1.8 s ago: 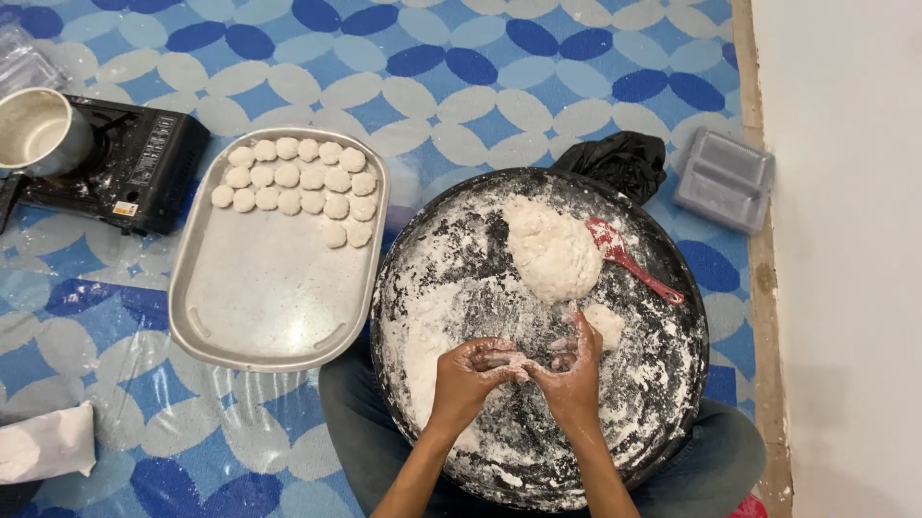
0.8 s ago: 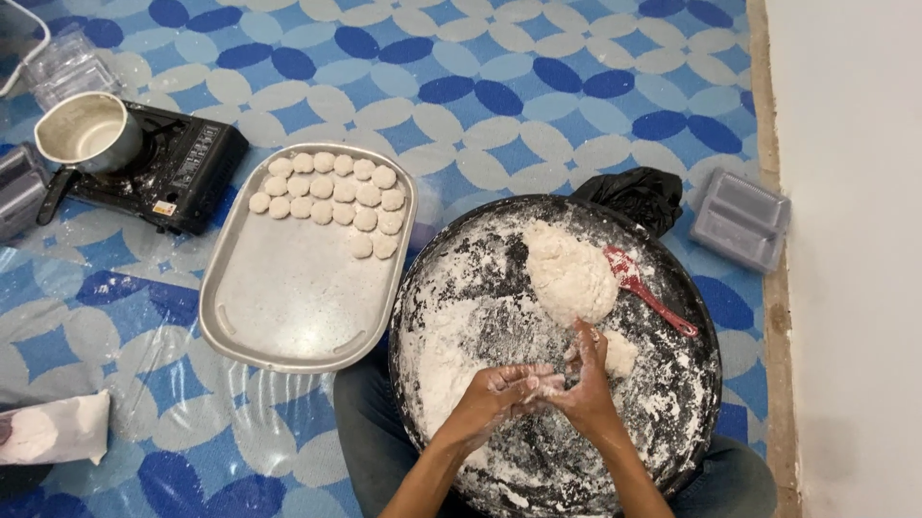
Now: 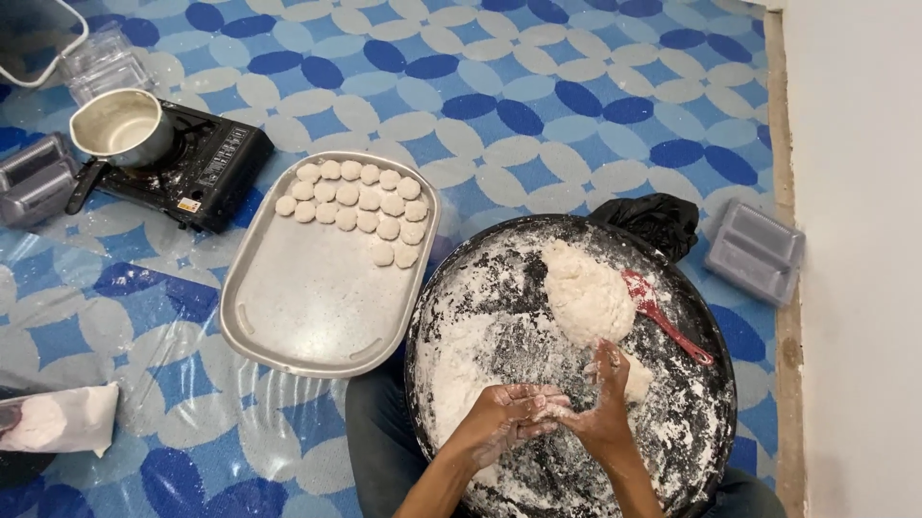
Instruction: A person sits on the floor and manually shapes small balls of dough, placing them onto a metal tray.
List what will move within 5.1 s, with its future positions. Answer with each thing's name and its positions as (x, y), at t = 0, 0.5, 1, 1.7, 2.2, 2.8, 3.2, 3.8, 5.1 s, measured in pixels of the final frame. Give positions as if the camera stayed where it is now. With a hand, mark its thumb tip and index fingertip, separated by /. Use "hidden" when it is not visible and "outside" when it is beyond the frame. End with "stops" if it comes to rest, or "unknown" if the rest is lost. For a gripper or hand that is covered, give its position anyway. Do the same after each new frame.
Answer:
small lump of dough: (635, 378) (635, 378) (635, 378) (635, 378) (635, 378) (635, 378) (635, 378) (623, 374) (528, 364)
left hand: (540, 404)/(542, 401) (548, 415)/(546, 402) (554, 400)/(556, 391) (543, 405)/(546, 388) (532, 384)/(531, 376) (539, 369)/(549, 359) (538, 363)/(544, 350) (532, 370)/(542, 372) (500, 348)/(508, 336)
right hand: (547, 411)/(598, 338) (561, 418)/(564, 385) (556, 403)/(606, 342) (560, 410)/(569, 346) (650, 409)/(644, 367) (569, 385)/(540, 366) (560, 387)/(536, 357) (596, 401)/(609, 372) (547, 418)/(511, 373)

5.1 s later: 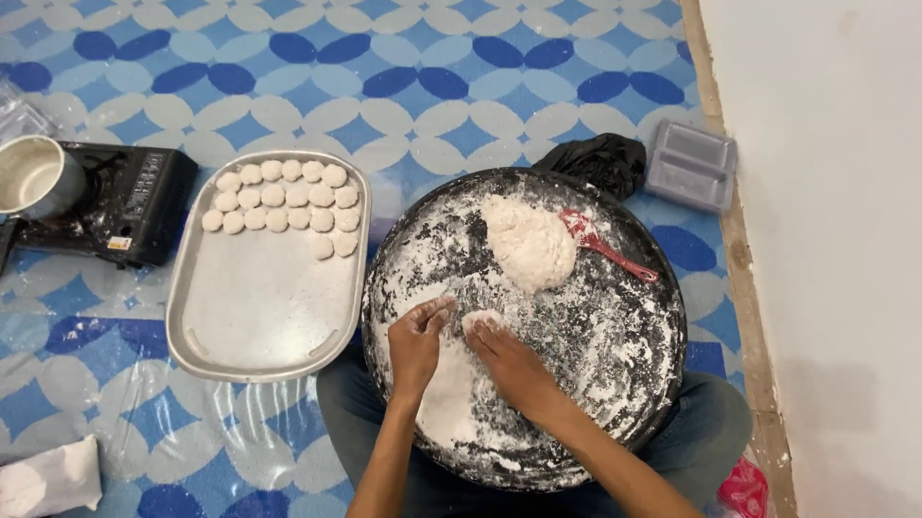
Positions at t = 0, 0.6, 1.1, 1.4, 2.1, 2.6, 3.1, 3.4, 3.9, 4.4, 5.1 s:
small lump of dough: (483, 322) (492, 308) (507, 305) (481, 316) (516, 337) (493, 325) (486, 333) (460, 295) (474, 299) (506, 312) (521, 340)
left hand: (444, 312)/(451, 299) (504, 306)/(479, 266) (531, 343)/(524, 301) (507, 365)/(493, 308) (425, 333)/(429, 311) (459, 318)/(456, 291) (442, 309)/(445, 287) (425, 310)/(428, 291) (426, 303)/(433, 285) (444, 310)/(447, 293) (435, 308)/(446, 292)
right hand: (510, 368)/(467, 334) (560, 367)/(560, 338) (546, 348)/(545, 324) (520, 351)/(510, 319) (503, 365)/(520, 310) (466, 379)/(473, 338) (456, 399)/(450, 347) (431, 323)/(443, 286) (447, 354)/(452, 306) (490, 356)/(488, 304) (516, 386)/(517, 324)

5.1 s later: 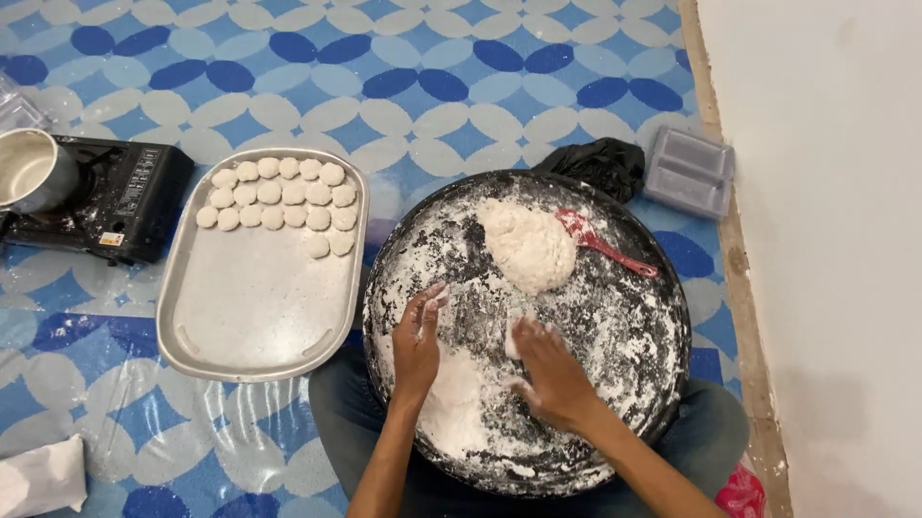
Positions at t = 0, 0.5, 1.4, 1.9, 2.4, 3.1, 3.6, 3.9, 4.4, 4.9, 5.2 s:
small lump of dough: (517, 338) (534, 328) (497, 318) (491, 298) (499, 319) (502, 327) (515, 331) (514, 331) (503, 322) (515, 340) (483, 329)
left hand: (431, 303)/(442, 287) (518, 370)/(548, 337) (488, 332)/(504, 312) (515, 327)/(488, 284) (483, 304)/(500, 296) (508, 321)/(504, 310) (519, 348)/(505, 314) (499, 336)/(491, 314) (510, 337)/(499, 299) (533, 356)/(523, 331) (501, 325)/(498, 309)
right hand: (511, 384)/(513, 322) (513, 386)/(556, 312) (525, 359)/(542, 314) (527, 358)/(540, 315) (529, 340)/(539, 303) (523, 343)/(521, 316) (536, 343)/(545, 325) (546, 332)/(553, 318) (548, 391)/(543, 319) (537, 352)/(544, 329) (594, 311)/(595, 301)

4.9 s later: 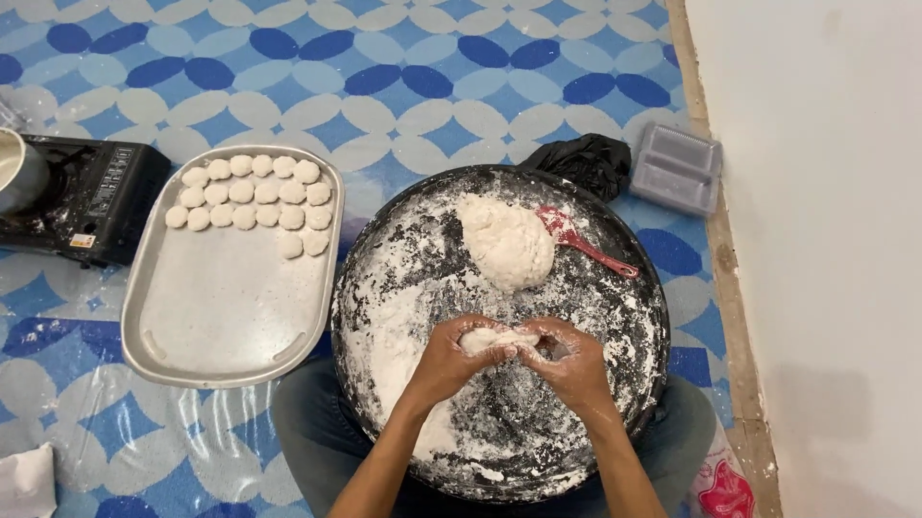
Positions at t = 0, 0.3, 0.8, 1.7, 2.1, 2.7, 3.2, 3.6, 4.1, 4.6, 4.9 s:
small lump of dough: (494, 341) (461, 330) (554, 316) (576, 323) stops
tiny piece of dough: hidden (580, 322) (579, 312) hidden hidden (485, 318) (492, 333) (497, 345) hidden hidden hidden
left hand: (510, 357)/(500, 331) (478, 325)/(476, 309) (540, 337)/(551, 279) (490, 335)/(482, 300) (462, 321)/(452, 292) (446, 311)/(447, 293) (532, 392)/(511, 340) (535, 406)/(539, 344) (523, 380)/(498, 312) (543, 393)/(528, 329) (474, 341)/(452, 294)
right hand: (516, 353)/(523, 329) (575, 310)/(577, 300) (597, 340)/(613, 279) (510, 354)/(500, 329) (507, 337)/(510, 311) (507, 352)/(507, 292) (548, 353)/(557, 307) (569, 358)/(575, 317) (576, 360)/(583, 315) (549, 366)/(550, 325) (461, 433)/(467, 369)

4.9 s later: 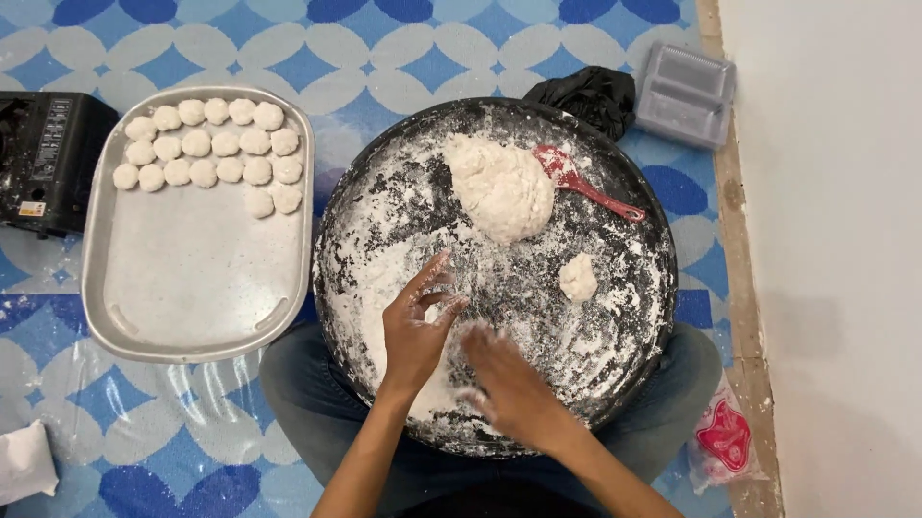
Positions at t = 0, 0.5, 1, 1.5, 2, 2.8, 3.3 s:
left hand: (467, 304)/(440, 254) (418, 278)/(413, 261) (413, 279)/(401, 257) (390, 274)/(382, 255) (395, 280)/(375, 256) (421, 282)/(424, 271) (594, 335)/(566, 257)
right hand: (458, 398)/(461, 332) (473, 374)/(478, 315) (436, 361)/(438, 302) (412, 341)/(401, 297) (427, 324)/(396, 307) (564, 272)/(569, 249) (588, 281)/(591, 262)

